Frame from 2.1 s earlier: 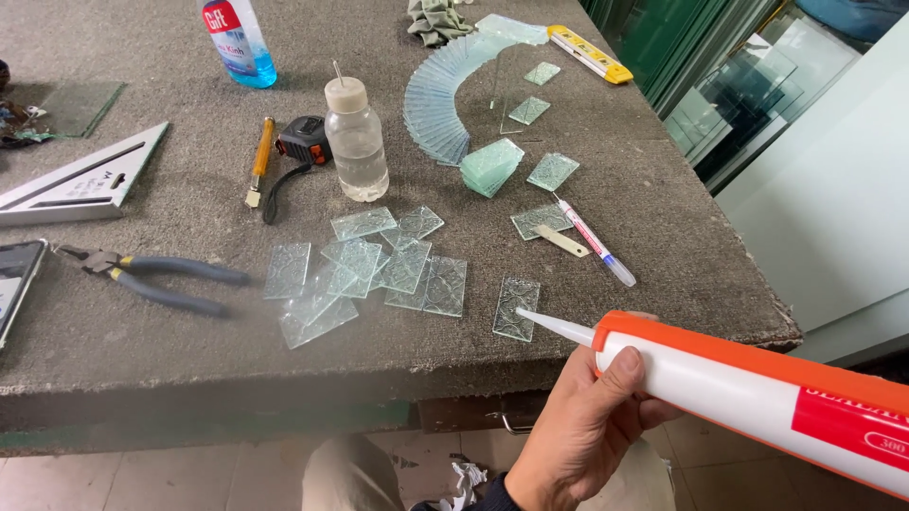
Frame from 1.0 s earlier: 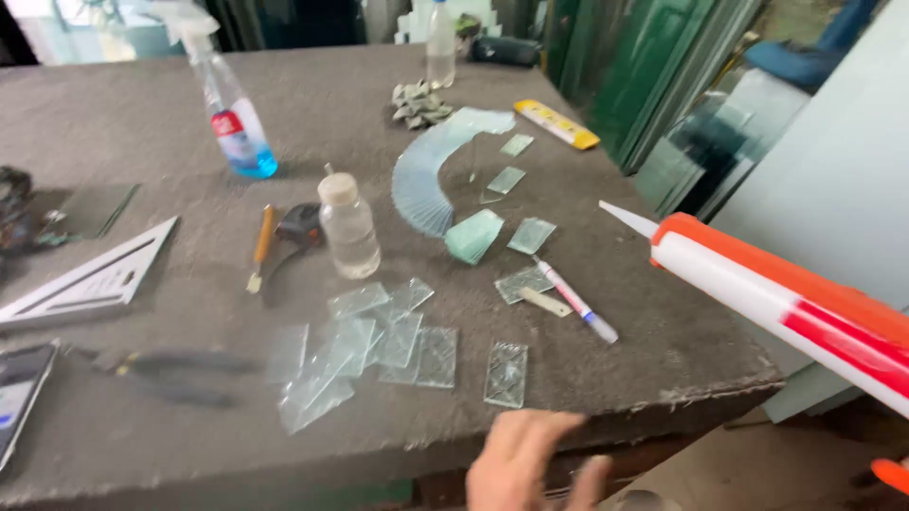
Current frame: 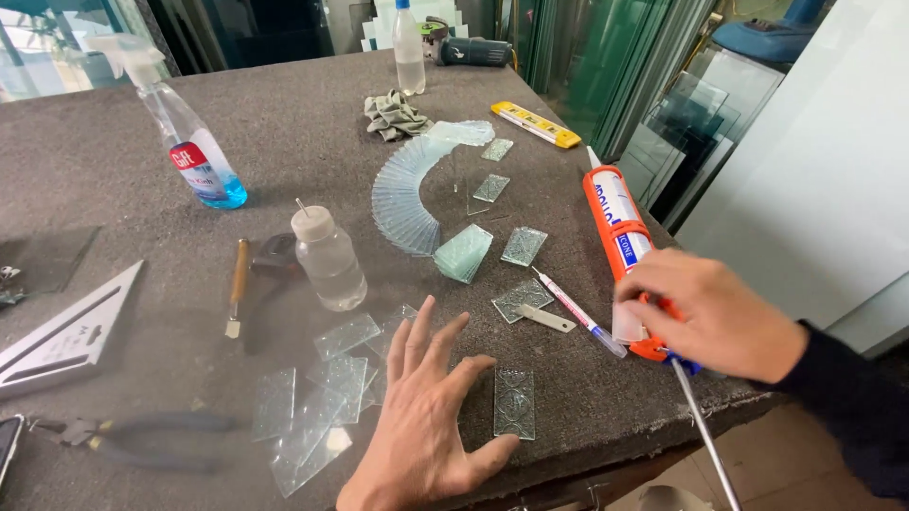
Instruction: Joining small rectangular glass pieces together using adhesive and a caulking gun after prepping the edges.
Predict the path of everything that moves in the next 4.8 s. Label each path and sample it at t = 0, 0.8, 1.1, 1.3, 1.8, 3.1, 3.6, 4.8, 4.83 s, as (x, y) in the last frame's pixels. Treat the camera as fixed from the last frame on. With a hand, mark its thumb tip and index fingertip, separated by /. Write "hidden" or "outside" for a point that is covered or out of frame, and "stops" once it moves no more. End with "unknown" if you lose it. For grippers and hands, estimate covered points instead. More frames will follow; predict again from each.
snap-off knife blade: (544, 318) (545, 354) (546, 368) (547, 367) (532, 361) (510, 373) (528, 405) stops
right hand: (623, 309)/(624, 310) (564, 333)/(567, 324) (573, 342)/(567, 351) (557, 369)/(583, 367) (550, 380)/(555, 375) (526, 379)/(535, 382) (536, 403)/(551, 409) (537, 407)/(557, 407) (537, 402)/(556, 403)

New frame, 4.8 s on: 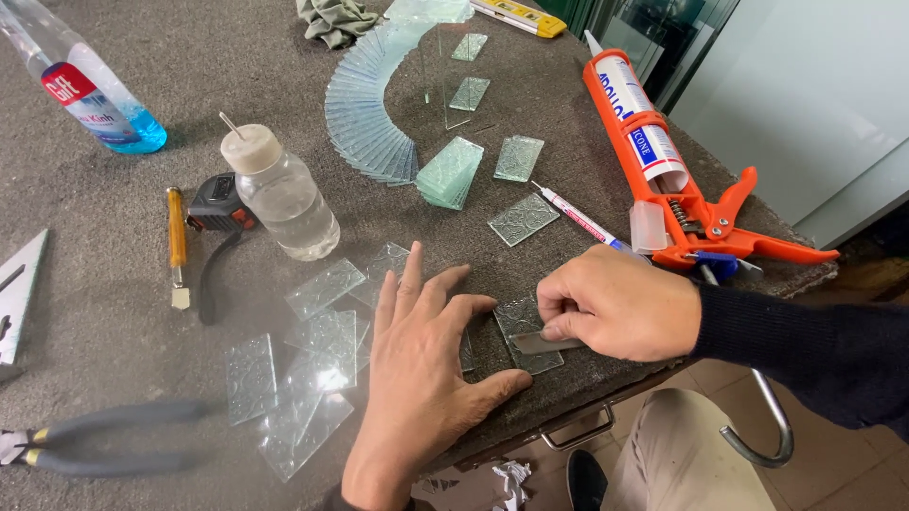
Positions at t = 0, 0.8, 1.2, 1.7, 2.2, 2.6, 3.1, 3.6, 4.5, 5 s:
snap-off knife blade: (544, 342) (537, 327) (541, 300) (533, 281) (549, 361) (546, 301) (538, 213) (539, 223) (541, 242) (541, 242)
small rectangular glass piece: (463, 351) (463, 351) (463, 351) (463, 351) (463, 351) (463, 351) (463, 351) (463, 351) (560, 331) (558, 339)
left hand: (527, 380)/(492, 306) (525, 379)/(492, 307) (527, 381)/(493, 307) (527, 381)/(493, 306) (522, 382)/(497, 305) (524, 383)/(499, 307) (517, 372)/(476, 272) (451, 384)/(414, 264) (554, 372)/(522, 280) (506, 405)/(483, 302)
right hand: (548, 334)/(570, 333) (539, 317)/(564, 319) (543, 293)/(567, 302) (534, 278)/(553, 285) (548, 353)/(576, 350) (544, 292)/(567, 298) (549, 212)/(563, 225) (516, 311)/(515, 278) (570, 375)/(537, 288) (573, 391)/(540, 279)

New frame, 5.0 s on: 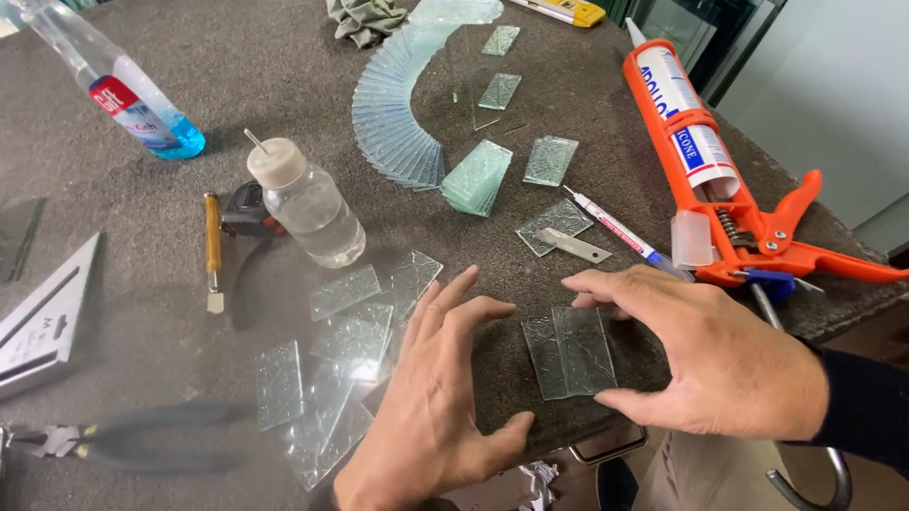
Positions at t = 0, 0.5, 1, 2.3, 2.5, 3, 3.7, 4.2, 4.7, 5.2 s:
small rectangular glass piece: (557, 356) (557, 356) (557, 356) (547, 355) (542, 355) (538, 352) (535, 352) (546, 353) stops
small rectangular glass piece: (584, 351) (554, 352) (553, 352) (548, 352) (554, 353) (540, 350) (544, 351) (540, 349) (545, 355) (553, 363)
left hand: (527, 417)/(505, 311) (519, 410)/(499, 312) (540, 416)/(504, 310) (539, 398)/(516, 317) (543, 410)/(508, 299) (539, 405)/(502, 302) (527, 408)/(508, 310) (536, 400)/(506, 310) (537, 400)/(505, 322) (427, 318)/(420, 288)
right hand: (599, 403)/(567, 286) (589, 399)/(551, 297) (589, 396)/(557, 296) (587, 399)/(555, 314) (594, 404)/(548, 303) (598, 402)/(555, 300) (573, 396)/(542, 346) (571, 401)/(545, 354) (575, 403)/(555, 360) (568, 408)/(535, 317)

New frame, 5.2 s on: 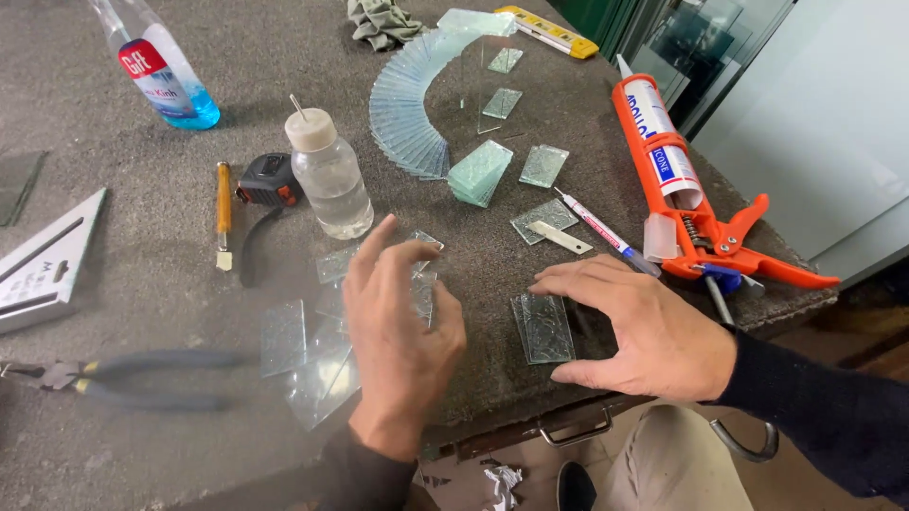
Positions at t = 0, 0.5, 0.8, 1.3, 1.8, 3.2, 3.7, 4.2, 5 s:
small rectangular glass piece: (541, 329) (547, 333) (551, 314) (563, 312) (578, 359) (585, 363) (584, 365) (566, 339) (574, 354)
small rectangular glass piece: (548, 328) (553, 332) (557, 313) (572, 312) (588, 357) (595, 361) (594, 364) (576, 333) (585, 348)
left hand: (438, 286)/(436, 258) (417, 282)/(409, 259) (420, 288)/(410, 260) (525, 323)/(522, 309) (579, 357)/(566, 355) (581, 354)/(565, 361) (581, 358)/(566, 368) (563, 340)/(543, 339) (572, 341)/(565, 347)
right hand: (554, 378)/(532, 295) (554, 373)/(530, 282) (558, 349)/(541, 251) (568, 354)/(582, 253) (601, 390)/(633, 357) (589, 415)/(611, 314) (586, 415)/(609, 322) (604, 345)/(588, 311) (589, 353)/(608, 367)

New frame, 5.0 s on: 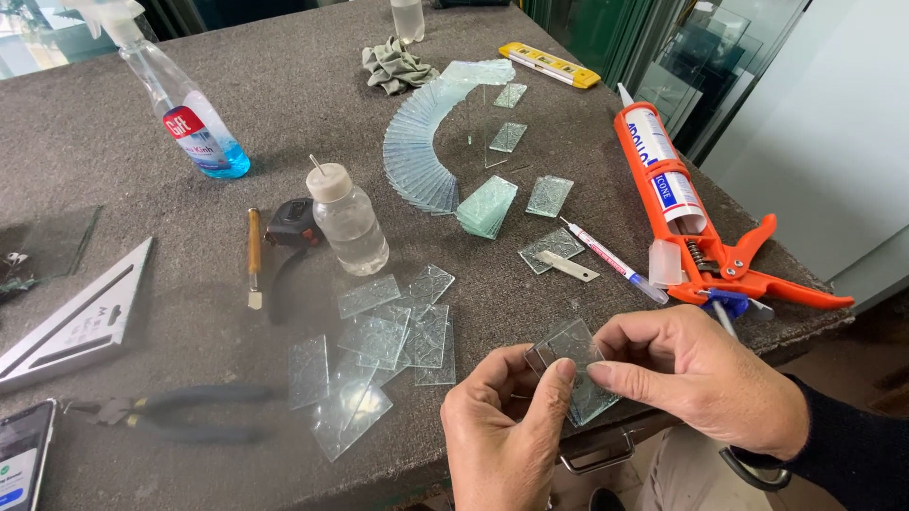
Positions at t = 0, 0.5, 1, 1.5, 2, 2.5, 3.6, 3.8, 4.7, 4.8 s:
small rectangular glass piece: (571, 375) (569, 373) (566, 374) (565, 364) (566, 366) (568, 369) (564, 371) (569, 366) (563, 155) (562, 162)
small rectangular glass piece: (581, 369) (576, 369) (573, 370) (570, 360) (571, 362) (575, 365) (569, 369) (575, 362) (566, 153) (565, 160)
left hand: (567, 363)/(562, 369) (564, 362)/(554, 370) (564, 360)/(557, 367) (555, 348)/(546, 353) (556, 350)/(548, 356) (562, 354)/(551, 357) (558, 357)/(550, 360) (568, 351)/(561, 350) (493, 357)/(474, 349) (468, 356)/(458, 346)
right hand: (586, 374)/(605, 387) (583, 374)/(607, 389) (581, 378)/(604, 388) (590, 385)/(626, 412) (591, 396)/(624, 412) (591, 403)/(618, 415) (582, 411)/(621, 417) (596, 371)/(596, 360) (561, 133)/(572, 137) (566, 139)/(575, 144)

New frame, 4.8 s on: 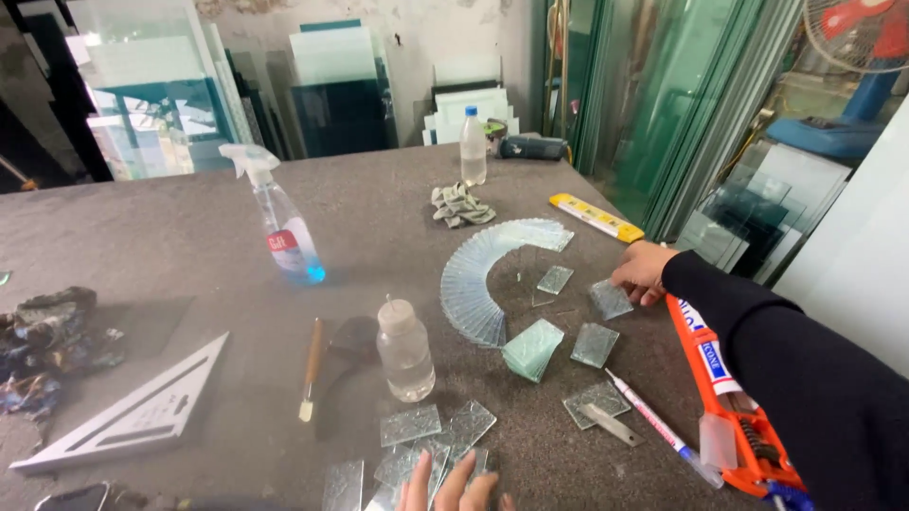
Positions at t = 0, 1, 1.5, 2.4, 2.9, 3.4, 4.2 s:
orange caulking gun with silicone tube: (726, 386) (740, 378) (738, 307) (643, 248) (667, 255) stops
small rectangular glass piece: (472, 466) (472, 466) (472, 466) (472, 466) (472, 466) (475, 468) (493, 443)
white marker pen with blue end: (662, 429) (662, 429) (662, 429) (662, 429) (679, 395) (715, 375) (727, 371)
left hand: (507, 493)/(497, 480) (535, 470)/(508, 434) (500, 472)/(443, 446) (499, 460)/(438, 428) (500, 474)/(461, 455) (490, 477)/(474, 475) (504, 460)/(498, 432)
right hand: (613, 281)/(622, 286) (694, 401)/(742, 346) (716, 323)/(731, 288) (636, 281)/(652, 253) (687, 414)/(667, 396) (688, 418)/(692, 400) (699, 413)/(695, 392)

